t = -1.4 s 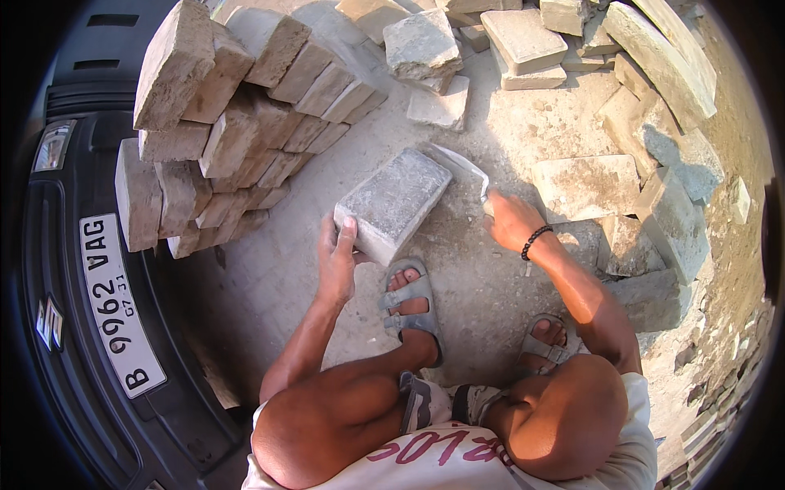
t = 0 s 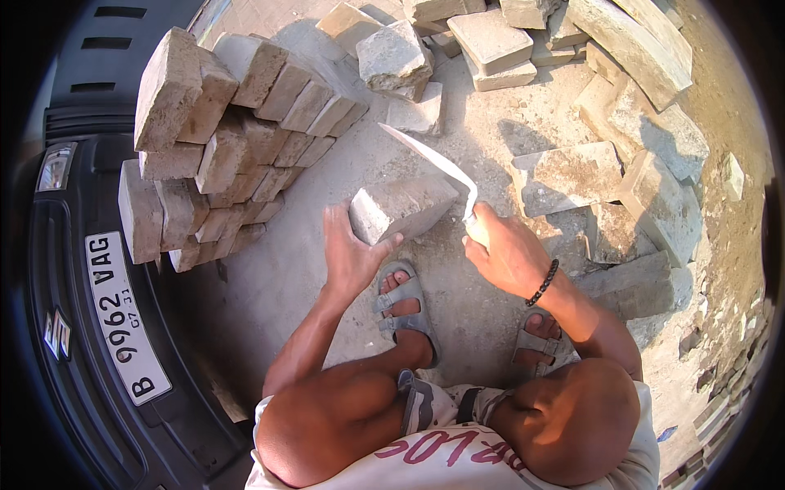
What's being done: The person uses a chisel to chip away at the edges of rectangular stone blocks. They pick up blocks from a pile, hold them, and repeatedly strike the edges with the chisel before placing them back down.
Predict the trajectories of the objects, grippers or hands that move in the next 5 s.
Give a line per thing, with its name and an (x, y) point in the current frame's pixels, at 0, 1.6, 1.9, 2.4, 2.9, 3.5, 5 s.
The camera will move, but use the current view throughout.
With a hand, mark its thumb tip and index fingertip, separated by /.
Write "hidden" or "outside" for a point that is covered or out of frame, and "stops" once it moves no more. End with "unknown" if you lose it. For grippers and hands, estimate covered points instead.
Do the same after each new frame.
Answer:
metal trowel with wooden handle: (439, 162) (406, 217) (451, 161) (461, 166) (475, 212) (505, 129) (476, 151)
gray rectangular paving block: (402, 208) (380, 211) (380, 197) (428, 199) (452, 159) (444, 163) (419, 181)
left hand: (397, 243)/(353, 207) (344, 204)/(335, 201) (363, 187)/(350, 181) (415, 233)/(398, 160) (462, 198)/(416, 152) (453, 196)/(405, 159) (430, 217)/(379, 174)
right hand: (469, 241)/(479, 223) (439, 272)/(446, 253) (466, 242)/(474, 220) (488, 250)/(493, 224) (507, 276)/(514, 255) (535, 230)/(545, 207) (519, 225)/(528, 205)

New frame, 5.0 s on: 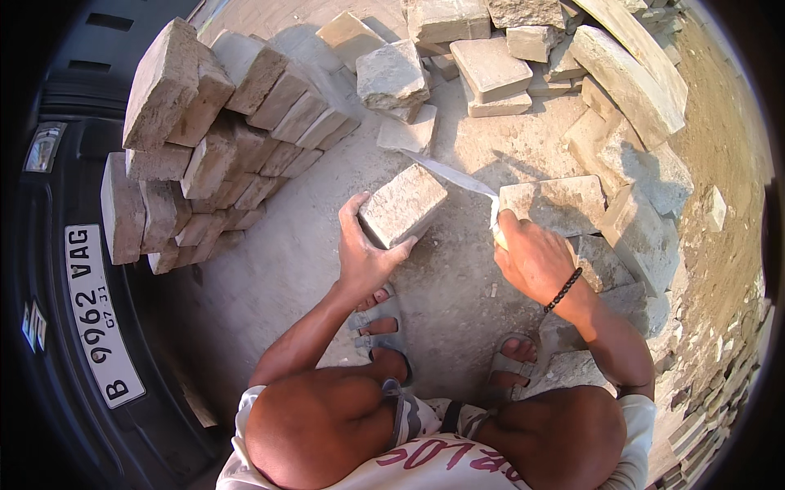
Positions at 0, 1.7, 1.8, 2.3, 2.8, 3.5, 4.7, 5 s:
metal trowel with wooden handle: (461, 180) (399, 227) (377, 242) (378, 216) (368, 221) (386, 213) (486, 239) (670, 243)
gray rectangular paving block: (402, 206) (324, 262) (325, 259) (329, 255) (337, 248) (344, 250) (341, 32) (352, 28)
left hand: (411, 242)/(363, 196) (293, 268)/(299, 269) (293, 265)/(300, 264) (317, 265)/(290, 249) (341, 284)/(310, 235) (345, 289)/(313, 232) (355, 17)/(327, 10) (500, 249)/(519, 171)
right hand: (498, 254)/(508, 235) (410, 290)/(415, 273) (399, 290)/(403, 275) (396, 268)/(401, 256) (383, 261)/(388, 248) (398, 262)/(405, 252) (498, 324)/(499, 307) (605, 319)/(609, 305)

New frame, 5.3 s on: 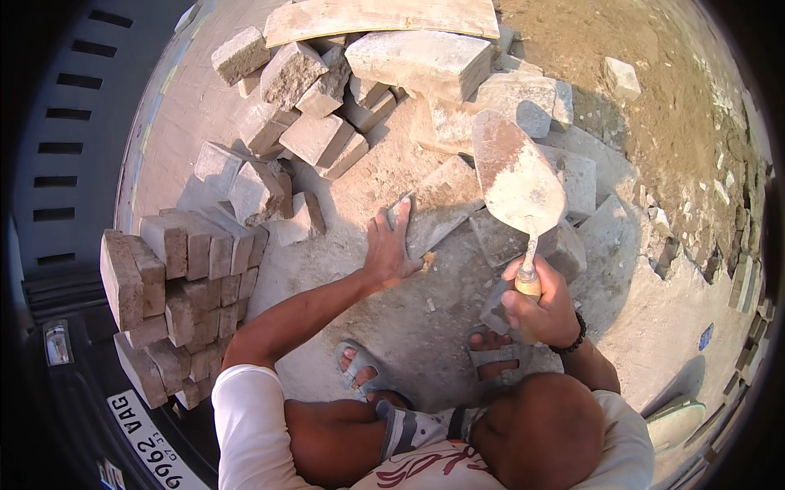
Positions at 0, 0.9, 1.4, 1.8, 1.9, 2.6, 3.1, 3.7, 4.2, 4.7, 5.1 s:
metal trowel with wooden handle: (522, 186) (392, 246) (375, 291) (389, 272) (406, 226) (397, 252) (360, 280) (406, 221) (359, 241) (374, 245) (367, 244)
mortar-stained rectangular paving block: (439, 206) (349, 270) (350, 267) (360, 260) (352, 263) (352, 262) (351, 262) (329, 285) (325, 294) stops
left hand: (419, 261)/(399, 199) (368, 300)/(293, 246) (366, 309)/(300, 242) (371, 301)/(310, 236) (367, 306)/(305, 243) (376, 300)/(306, 245) (352, 290)/(299, 259) (333, 319)/(298, 283) (330, 330)/(296, 295) (335, 331)/(299, 294) (335, 337)/(297, 302)
right hand: (506, 299)/(507, 280) (418, 310)/(424, 291) (411, 341)/(411, 321) (426, 327)/(428, 307) (428, 307)/(434, 286) (424, 314)/(427, 296) (407, 323)/(411, 302) (417, 290)/(425, 273) (393, 301)/(399, 284) (391, 294)/(397, 280) (388, 288)/(396, 275)

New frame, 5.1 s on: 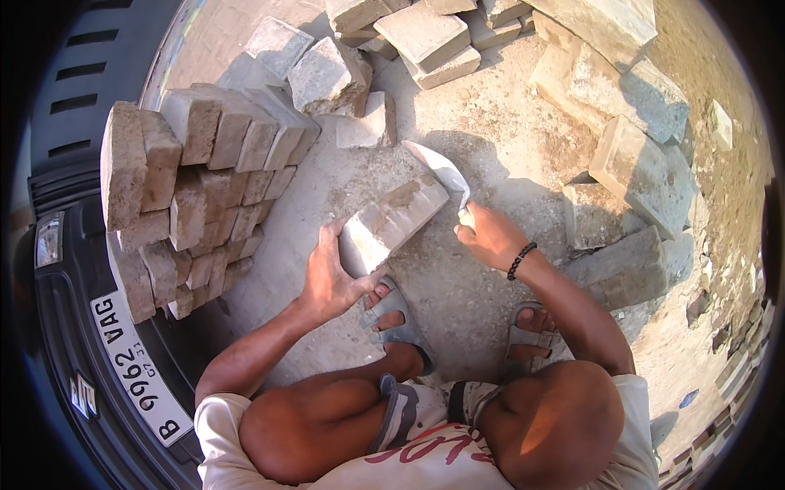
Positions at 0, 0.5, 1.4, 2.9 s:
metal trowel with wooden handle: (445, 173) (430, 170) (441, 152) (417, 203)
mortar-stained rectangular paving block: (394, 223) (394, 226) (387, 232) (367, 244)
left hand: (381, 273)/(345, 219) (380, 278)/(346, 220) (379, 286)/(342, 233) (342, 287)/(313, 257)
right hand: (457, 230)/(466, 218) (452, 235)/(463, 223) (458, 224)/(469, 209) (426, 281)/(434, 264)

